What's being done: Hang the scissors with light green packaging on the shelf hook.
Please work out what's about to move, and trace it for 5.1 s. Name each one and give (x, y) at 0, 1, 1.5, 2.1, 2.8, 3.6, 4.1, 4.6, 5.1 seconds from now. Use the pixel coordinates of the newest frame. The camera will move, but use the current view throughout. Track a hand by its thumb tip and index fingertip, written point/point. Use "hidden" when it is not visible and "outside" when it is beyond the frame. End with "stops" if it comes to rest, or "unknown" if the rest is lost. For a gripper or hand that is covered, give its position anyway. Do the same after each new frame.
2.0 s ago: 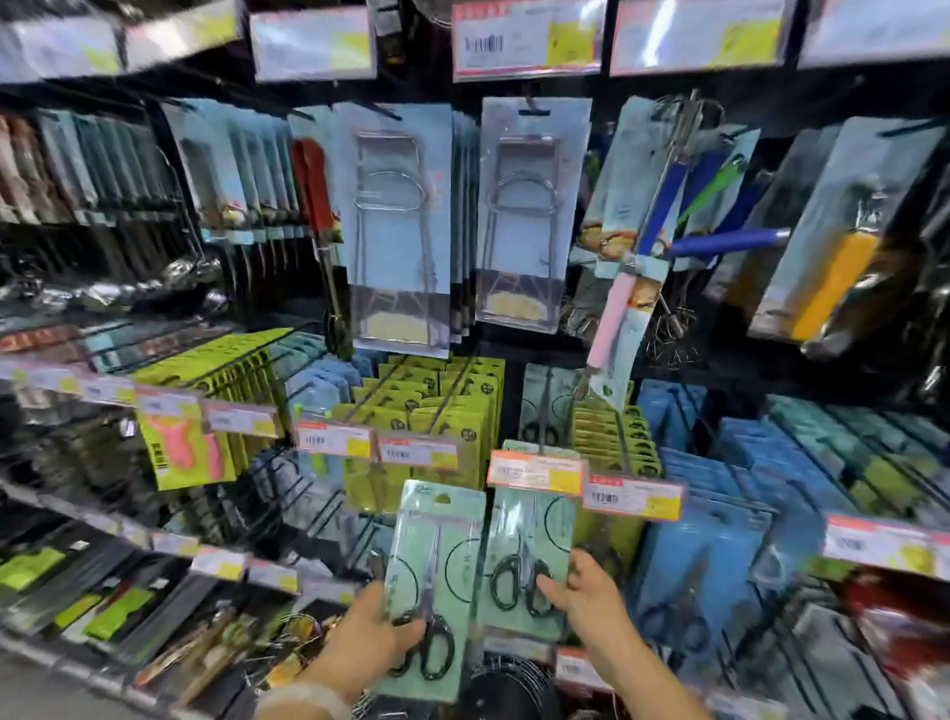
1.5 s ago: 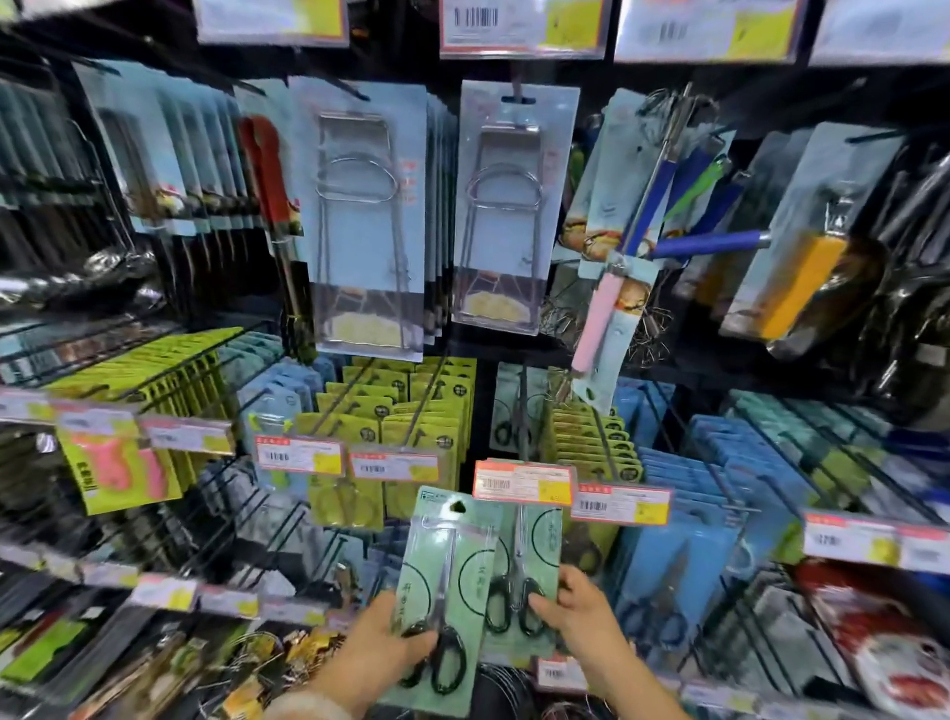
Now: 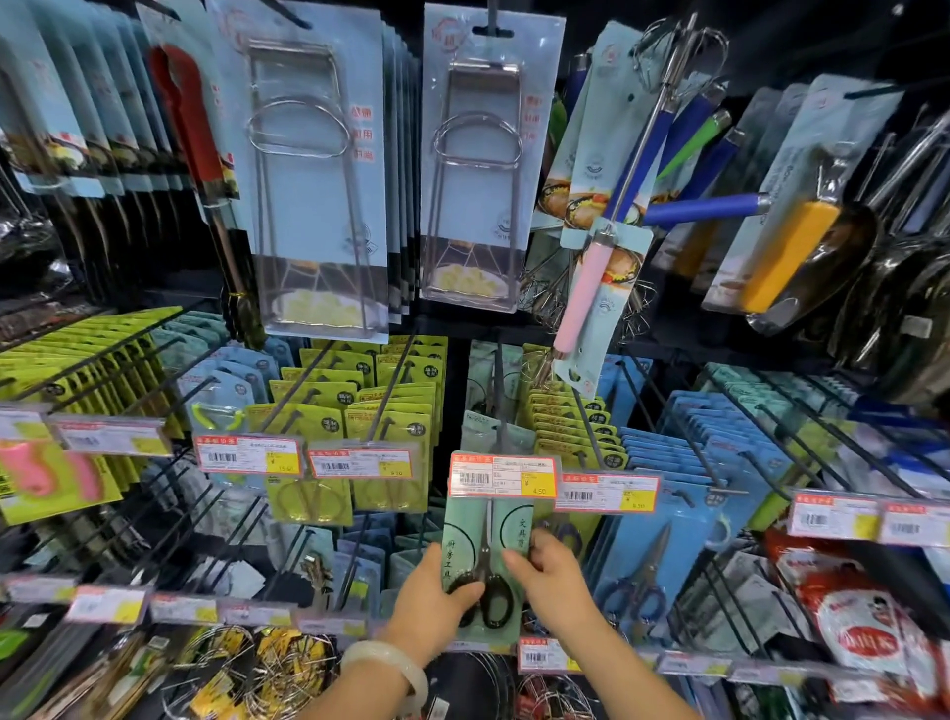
scissors in light green packaging: (485, 554) (491, 492) stops
left hand: (479, 578)/(466, 549) (486, 600)/(453, 556) outside/(834, 665) outside outside outside outside outside outside
right hand: (502, 553)/(499, 535) (519, 544)/(527, 553) outside/(936, 712) outside outside outside outside outside outside

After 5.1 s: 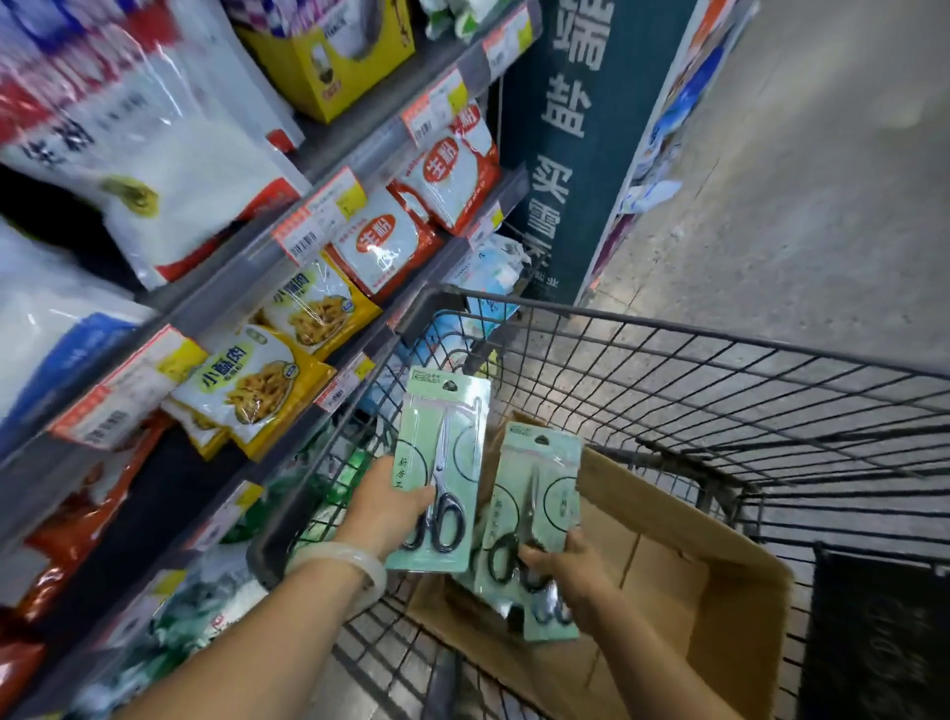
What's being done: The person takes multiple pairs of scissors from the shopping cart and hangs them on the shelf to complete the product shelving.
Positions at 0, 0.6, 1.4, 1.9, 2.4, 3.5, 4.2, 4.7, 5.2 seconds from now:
scissors in light green packaging: (438, 471) outside hidden hidden hidden hidden hidden hidden hidden
scissors in light green packaging: (530, 512) outside hidden hidden hidden hidden hidden hidden hidden
left hand: (431, 485)/(419, 470) outside unknown
right hand: (520, 561)/(527, 533) outside/(174, 682) unknown

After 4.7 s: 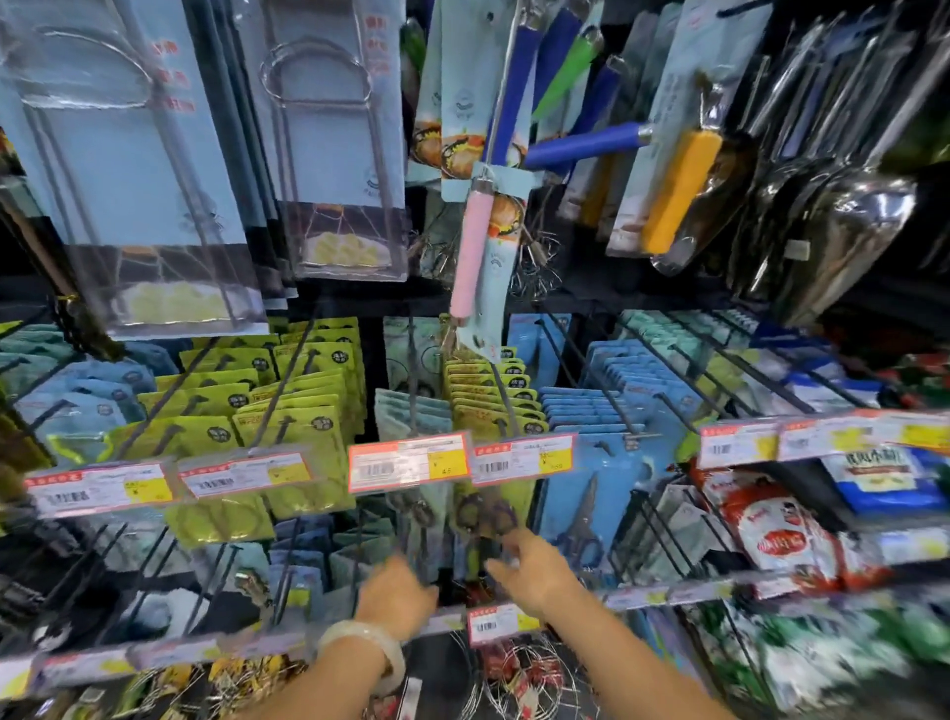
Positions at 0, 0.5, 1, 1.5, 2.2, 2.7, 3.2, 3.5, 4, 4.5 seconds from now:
left hand: (437, 581)/(407, 567) (886, 651)/(865, 596) outside outside outside outside outside outside outside outside
right hand: (489, 554)/(501, 536) outside outside outside outside outside outside outside outside outside

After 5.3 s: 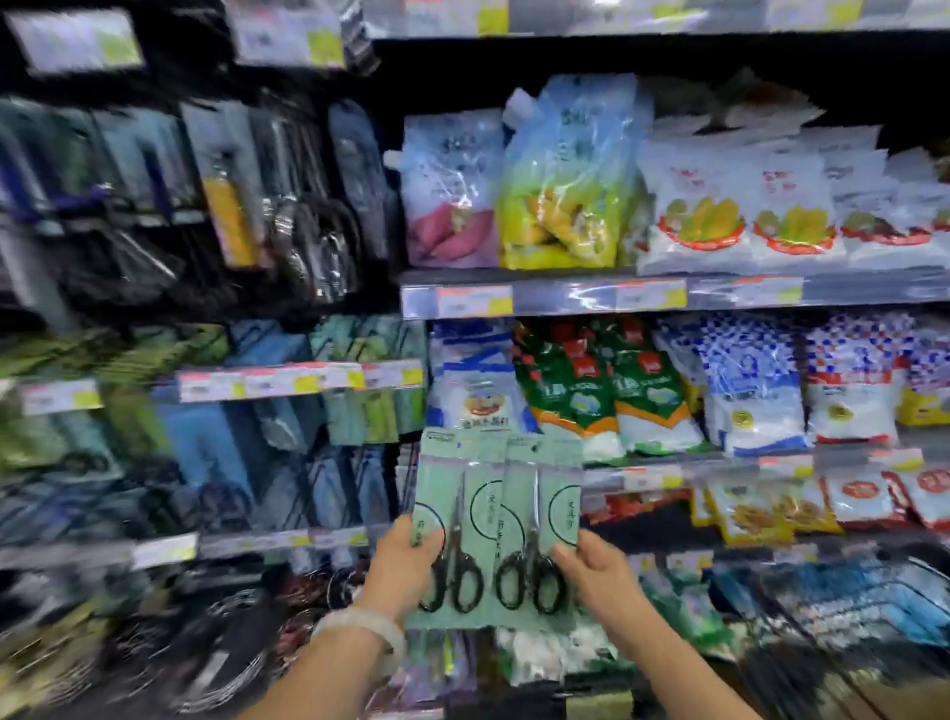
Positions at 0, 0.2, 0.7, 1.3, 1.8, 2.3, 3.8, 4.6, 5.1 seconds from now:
scissors in light green packaging: (457, 528) (289, 561) outside outside outside outside (37, 455) (66, 435) hidden
scissors in light green packaging: (537, 531) (378, 534) (110, 539) (33, 490) (60, 464) (89, 466) hidden hidden hidden
left hand: (439, 529)/(438, 528) (262, 567)/(257, 563) outside outside outside outside (27, 452)/(23, 451) (152, 512)/(166, 492) (410, 566)/(439, 540)
right hand: (554, 545)/(544, 538) (392, 547)/(385, 550) (113, 539)/(116, 550) (28, 489)/(38, 498) (32, 474)/(42, 482) (57, 462)/(89, 467) (59, 434)/(47, 432) (159, 505)/(183, 500) (434, 616)/(475, 592)

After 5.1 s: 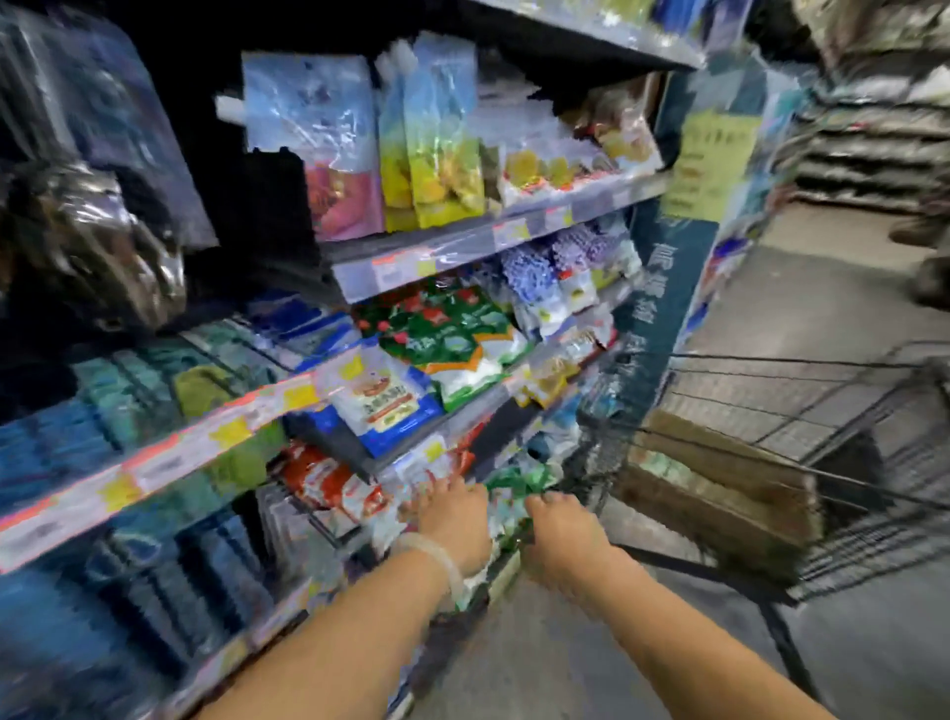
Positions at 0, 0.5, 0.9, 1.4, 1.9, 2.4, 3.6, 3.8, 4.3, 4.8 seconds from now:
scissors in light green packaging: (663, 469) (663, 469) (663, 469) (663, 469) (671, 470) (677, 445) (654, 379) (624, 367) (451, 544) outside
scissors in light green packaging: hidden hidden hidden hidden hidden (698, 442) (683, 393) (652, 371) (495, 484) outside
left hand: (475, 524)/(472, 493) (634, 444)/(631, 428) (666, 402)/(664, 391) (679, 437)/(663, 431) (674, 458)/(661, 457) (674, 438)/(671, 435) (647, 369)/(633, 374) (616, 361)/(613, 363) (441, 555)/(450, 566) outside
right hand: (524, 538)/(530, 503) (667, 457)/(676, 442) (711, 406)/(718, 398) (694, 455)/(690, 458) (665, 480)/(673, 488) (681, 451)/(681, 449) (689, 402)/(686, 395) (657, 375)/(656, 373) (497, 492)/(492, 484) outside

